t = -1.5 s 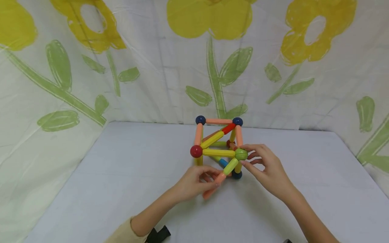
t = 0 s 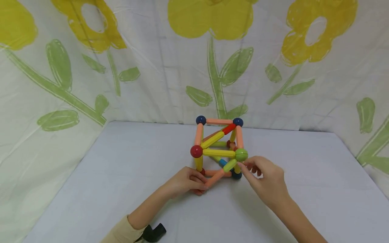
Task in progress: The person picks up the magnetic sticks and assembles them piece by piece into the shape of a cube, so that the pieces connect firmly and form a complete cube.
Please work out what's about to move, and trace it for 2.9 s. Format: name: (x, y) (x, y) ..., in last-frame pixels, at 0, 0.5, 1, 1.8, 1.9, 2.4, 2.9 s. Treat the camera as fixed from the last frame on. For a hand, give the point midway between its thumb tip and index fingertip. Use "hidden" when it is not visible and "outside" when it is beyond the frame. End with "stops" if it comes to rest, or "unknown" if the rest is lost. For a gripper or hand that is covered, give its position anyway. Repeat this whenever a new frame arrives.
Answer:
joined pink and green magnetic sticks: (219, 175) (221, 174) (221, 169) (225, 163) (225, 162) (224, 161) (220, 159)
left hand: (205, 186) (194, 173) (195, 169) (200, 170) (200, 170) (200, 170) (196, 166)
right hand: (236, 166) (219, 174) (217, 170) (221, 163) (221, 162) (224, 167) (235, 168)

